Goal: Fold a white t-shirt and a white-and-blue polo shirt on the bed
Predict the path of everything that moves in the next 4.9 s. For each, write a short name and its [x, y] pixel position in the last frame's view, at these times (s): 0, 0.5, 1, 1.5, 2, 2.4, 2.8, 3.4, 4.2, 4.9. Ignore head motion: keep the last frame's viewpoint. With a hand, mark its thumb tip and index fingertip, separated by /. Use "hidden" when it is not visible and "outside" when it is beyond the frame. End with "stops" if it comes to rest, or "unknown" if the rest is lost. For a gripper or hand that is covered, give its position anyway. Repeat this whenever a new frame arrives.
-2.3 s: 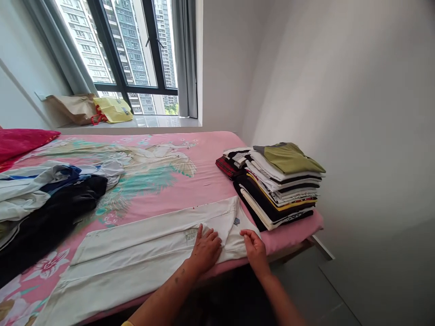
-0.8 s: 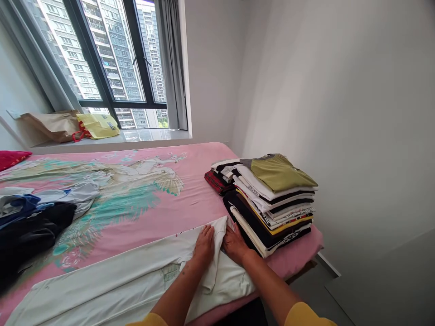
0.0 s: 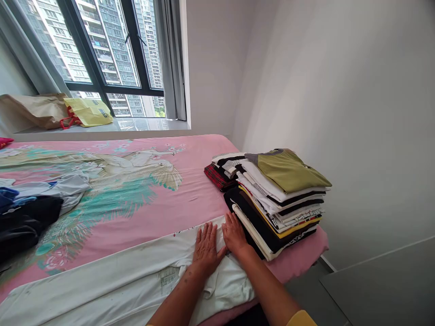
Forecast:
white t-shirt: [136, 285] [120, 300] outside outside outside outside outside outside [152, 317] outside
left hand: [223, 246]/[218, 227] [218, 249]/[218, 230] [183, 319]/[191, 302] [189, 295]/[183, 276] [174, 287]/[184, 267] [183, 283]/[186, 270] [170, 285]/[185, 276] [192, 306]/[207, 287] [180, 287]/[176, 260] outside
right hand: [222, 225]/[223, 215] [218, 228]/[219, 217] [210, 250]/[213, 238] [217, 276]/[215, 279] [212, 257]/[211, 261] [217, 282]/[215, 287] [219, 273]/[221, 280] [230, 233]/[230, 233] [206, 248]/[218, 232] outside

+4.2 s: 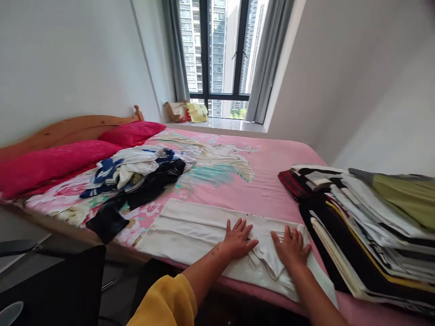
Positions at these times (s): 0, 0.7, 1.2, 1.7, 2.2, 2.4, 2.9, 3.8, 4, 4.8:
white t-shirt: [228, 249] [216, 242] [209, 241] [214, 241] [215, 242] [218, 241] [224, 242] [245, 241] [225, 249] [246, 248]
left hand: [255, 241]/[251, 224] [152, 235]/[144, 234] [145, 232]/[145, 239] [156, 223]/[158, 214] unknown
right hand: [273, 232]/[287, 226] [171, 231]/[171, 220] [161, 229]/[164, 218] [163, 226]/[166, 216] [156, 223]/[162, 212] [158, 223]/[166, 211] [188, 261]/[187, 243] [195, 202]/[203, 204] [191, 207]/[199, 210] [189, 219]/[196, 209]

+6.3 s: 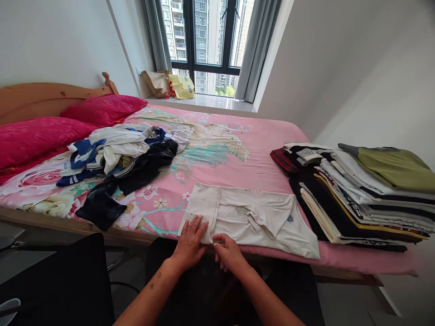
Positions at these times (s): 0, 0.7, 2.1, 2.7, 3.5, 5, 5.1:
white t-shirt: [248, 219] [247, 215] [215, 213] [218, 210] [225, 216] [227, 220] [228, 221]
left hand: [200, 244]/[208, 224] [194, 224]/[199, 215] [155, 211]/[160, 207] [157, 207]/[156, 200] [150, 221]/[146, 225] [172, 226]/[177, 215] [174, 226]/[174, 212]

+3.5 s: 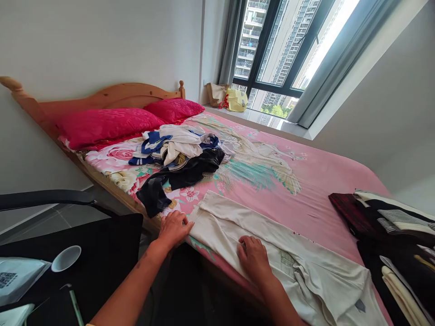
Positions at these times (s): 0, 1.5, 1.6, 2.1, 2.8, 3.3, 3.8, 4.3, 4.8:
white t-shirt: [272, 254] [275, 262] [275, 261] [276, 257] [274, 255] [271, 258] [269, 254] stops
left hand: [192, 222]/[186, 224] [210, 237]/[217, 227] [211, 238]/[214, 222] [205, 218]/[210, 211] [204, 209]/[208, 208] [202, 210]/[208, 210] [214, 213]/[214, 200] stops
right hand: [241, 245]/[240, 244] [227, 256]/[224, 241] [227, 260]/[227, 241] [245, 236]/[240, 223] [260, 228]/[254, 224] [260, 229]/[255, 228] [263, 220]/[261, 213] [281, 244]/[274, 228] [282, 236]/[276, 233]

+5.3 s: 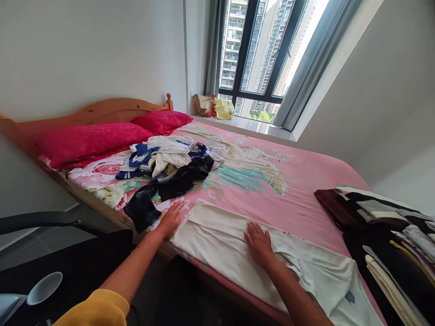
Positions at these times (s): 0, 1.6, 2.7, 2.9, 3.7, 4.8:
white t-shirt: [262, 261] [261, 256] [286, 265] [285, 265] [271, 254] [274, 260]
left hand: [182, 213]/[186, 204] [186, 214]/[200, 213] [237, 235]/[236, 222] [239, 243]/[239, 228] [241, 253]/[240, 230] [207, 232]/[212, 223]
right hand: [245, 233]/[245, 223] [193, 225]/[195, 212] [241, 229]/[226, 215] [248, 230]/[243, 220] [224, 204]/[224, 204] [224, 233]/[231, 222]

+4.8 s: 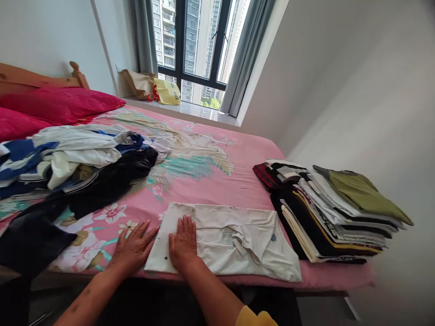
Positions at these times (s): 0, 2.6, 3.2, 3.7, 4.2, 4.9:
white t-shirt: [223, 242] [274, 235] [273, 239] [273, 242] [271, 240] [267, 241]
left hand: [154, 240]/[159, 228] [285, 236]/[279, 224] [273, 273]/[285, 253] [276, 273]/[281, 256] [278, 275]/[284, 261] [259, 245]/[253, 228]
right hand: [172, 236]/[181, 220] [283, 226]/[278, 218] [305, 261]/[292, 252] [294, 273]/[287, 267] [281, 268]/[278, 280] [275, 243]/[278, 232]

